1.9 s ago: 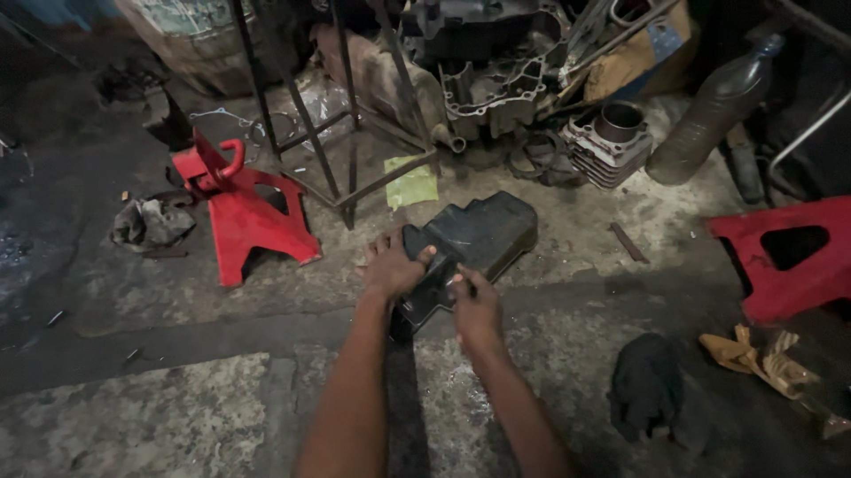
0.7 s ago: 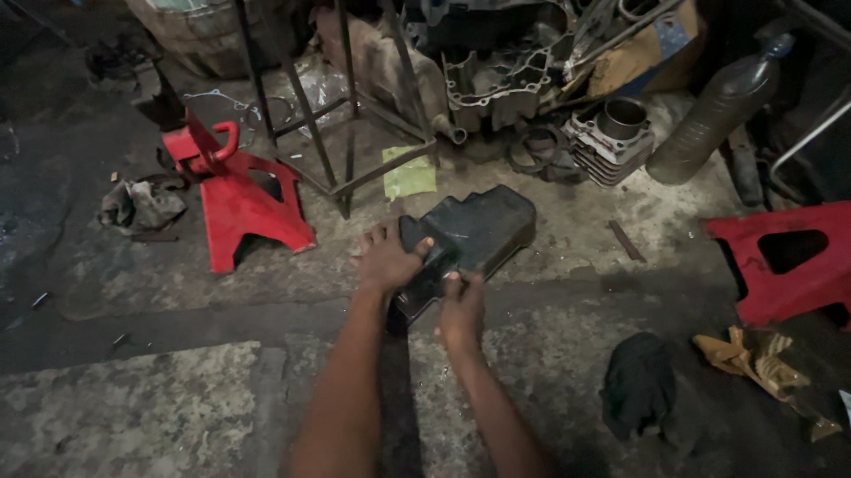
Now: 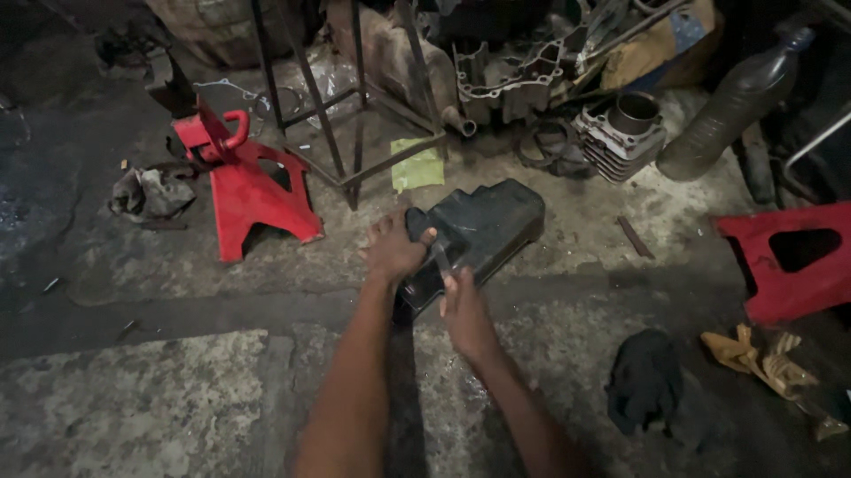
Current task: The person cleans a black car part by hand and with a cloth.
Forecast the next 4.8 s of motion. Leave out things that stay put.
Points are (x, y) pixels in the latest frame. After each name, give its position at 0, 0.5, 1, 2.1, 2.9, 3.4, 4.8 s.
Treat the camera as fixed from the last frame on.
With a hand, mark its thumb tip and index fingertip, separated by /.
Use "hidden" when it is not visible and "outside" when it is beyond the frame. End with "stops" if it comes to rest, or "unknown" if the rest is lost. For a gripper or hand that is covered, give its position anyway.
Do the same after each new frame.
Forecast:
flat metal scraper blade: (444, 266) (515, 289) hidden (538, 291) (567, 252) (451, 305) (429, 310)
dark cloth rag: (645, 381) (645, 381) (633, 366) (517, 330) (553, 340) (520, 334) (520, 334)
left hand: (436, 233)/(403, 204) (435, 232)/(402, 195) (483, 236)/(477, 212) (524, 275)/(524, 300) (574, 303)/(567, 292) (430, 239)/(396, 231) (428, 240)/(383, 227)
right hand: (449, 278)/(447, 277) (509, 303)/(519, 290) (617, 309)/(648, 318) (529, 317)/(527, 314) (575, 260)/(566, 250) (442, 321)/(451, 301) (426, 306)/(434, 290)

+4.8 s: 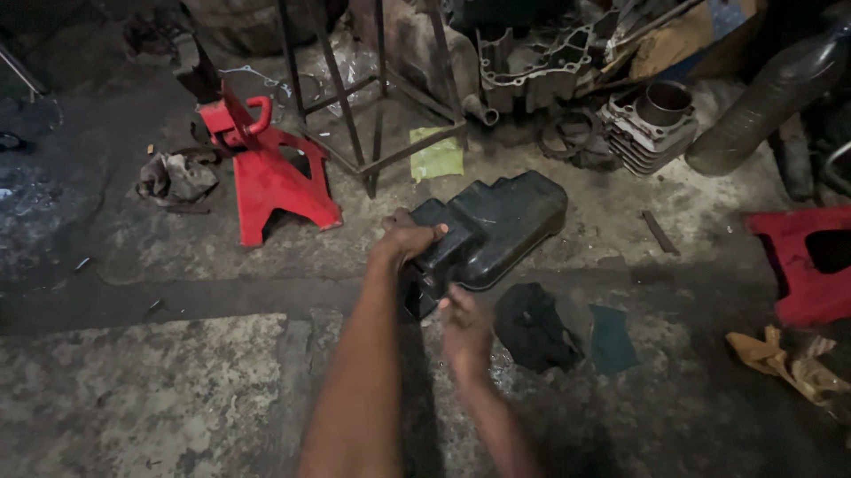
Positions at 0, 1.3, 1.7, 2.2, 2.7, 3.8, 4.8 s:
flat metal scraper blade: (445, 299) (437, 291) (464, 283) (446, 308) (454, 299) (470, 279) (484, 265)
right hand: (443, 295)/(451, 279) (430, 304)/(442, 285) (455, 295)/(463, 275) (440, 310)/(450, 294) (446, 304)/(456, 287) (463, 278)/(465, 268) (475, 270)/(474, 258)

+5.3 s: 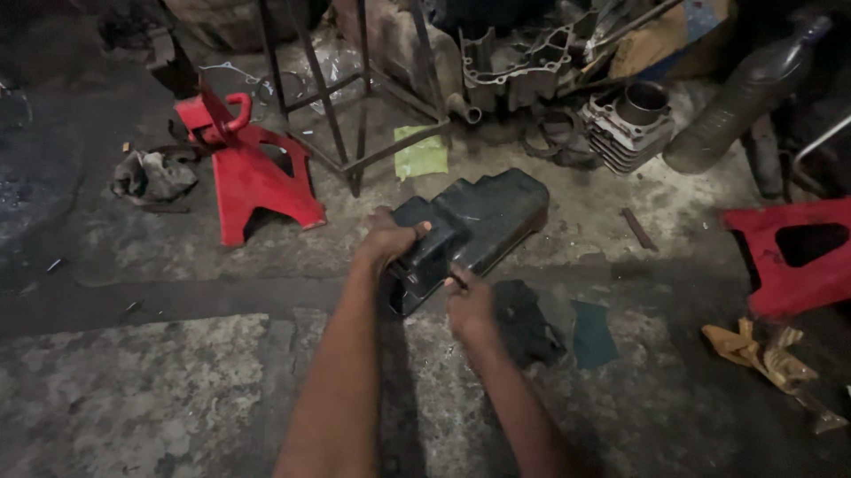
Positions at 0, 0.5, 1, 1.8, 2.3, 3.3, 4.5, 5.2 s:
black plastic car part: (467, 231) (466, 231) (465, 230) (468, 230) (467, 229) (464, 232) (469, 229) (477, 206)
flat metal scraper blade: (456, 278) (483, 255) (474, 267) (472, 265) (479, 256) (478, 252) (463, 308) (518, 295)
left hand: (430, 226)/(384, 210) (428, 226)/(383, 208) (428, 225)/(385, 210) (431, 227)/(387, 208) (428, 227)/(385, 211) (426, 230)/(384, 212) (444, 261)/(385, 209) (453, 209)/(458, 222)
right hand: (449, 276)/(452, 262) (492, 268)/(485, 248) (473, 271)/(474, 263) (474, 267)/(478, 259) (476, 261)/(473, 249) (476, 251)/(481, 246) (461, 288)/(457, 286) (517, 268)/(510, 264)

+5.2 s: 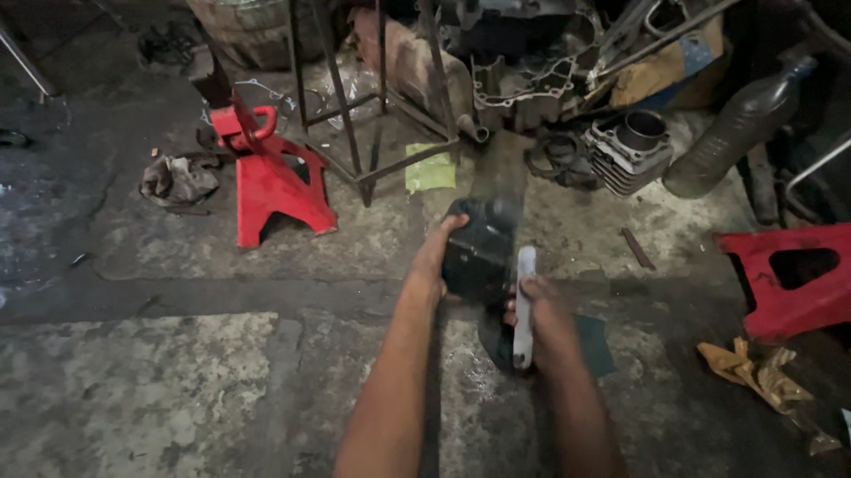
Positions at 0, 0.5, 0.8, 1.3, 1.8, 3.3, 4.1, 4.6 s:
black plastic car part: (487, 219) (499, 227) (503, 221) (506, 222) (508, 219) (515, 221) (497, 236) (502, 238)
flat metal scraper blade: (524, 307) (536, 286) (531, 280) (527, 272) (504, 264) (510, 281) (504, 318) (501, 304)
left hand: (464, 220)/(468, 234) (478, 242)/(478, 256) (490, 237)/(488, 255) (492, 236)/(490, 253) (494, 235)/(499, 244) (499, 234)/(506, 238) (456, 232)/(429, 218) (458, 241)/(442, 260)
right hand: (523, 280)/(517, 277) (535, 287)/(538, 272) (537, 287)/(547, 277) (532, 279)/(540, 267) (516, 276)/(521, 263) (515, 284)/(526, 276) (515, 324)/(505, 310) (497, 307)/(501, 303)

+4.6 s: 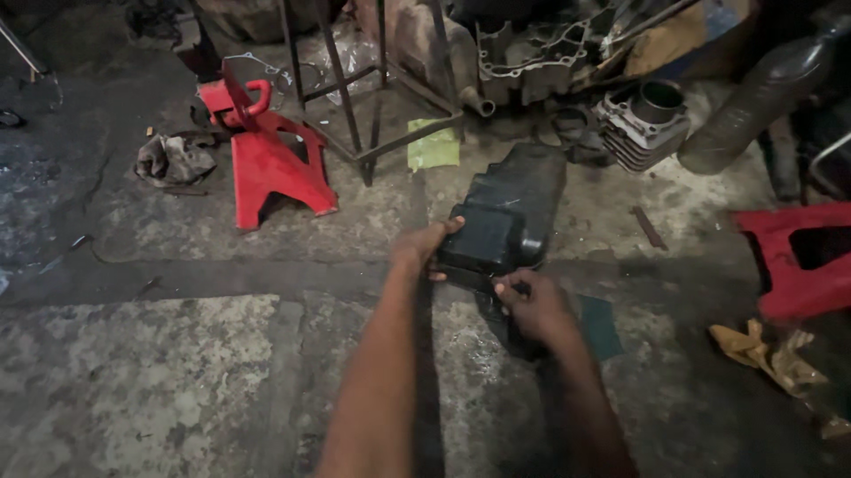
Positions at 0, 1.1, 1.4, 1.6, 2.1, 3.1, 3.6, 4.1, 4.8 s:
flat metal scraper blade: (503, 287) (501, 287) (498, 287) (492, 282) (489, 285) (507, 278) (497, 273) (517, 297) (512, 279)
right hand: (498, 289)/(503, 285) (504, 286)/(509, 307) (496, 284)/(503, 300) (488, 276)/(498, 294) (487, 284)/(506, 285) (507, 289)/(525, 289) (503, 286)/(519, 283) (527, 299)/(527, 294) (525, 289)/(537, 291)

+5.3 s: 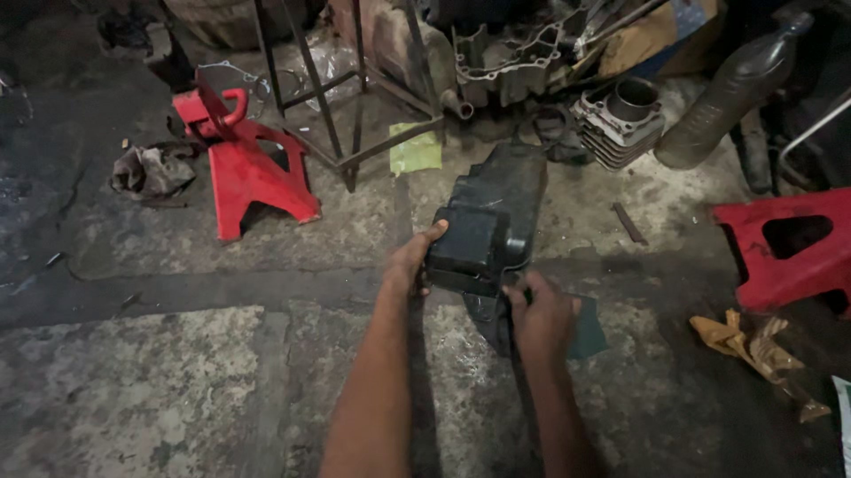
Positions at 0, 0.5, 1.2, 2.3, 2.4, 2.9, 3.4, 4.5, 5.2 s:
flat metal scraper blade: (504, 285) (504, 294) (518, 270) (498, 322) (500, 321) (481, 328) (473, 327) (483, 329) (484, 329)
left hand: (446, 224)/(435, 251) (442, 222)/(437, 249) (448, 223)/(437, 251) (447, 222)/(437, 250) (446, 222)/(437, 247) (449, 222)/(440, 249) (449, 223)/(435, 246) (447, 225)/(442, 246) (452, 225)/(459, 237)
right hand: (507, 286)/(523, 291) (504, 296)/(517, 300) (519, 282)/(537, 282) (494, 298)/(488, 312) (492, 296)/(486, 315) (486, 295)/(475, 310) (485, 294)/(477, 298) (490, 293)/(492, 298) (483, 305)/(491, 303)

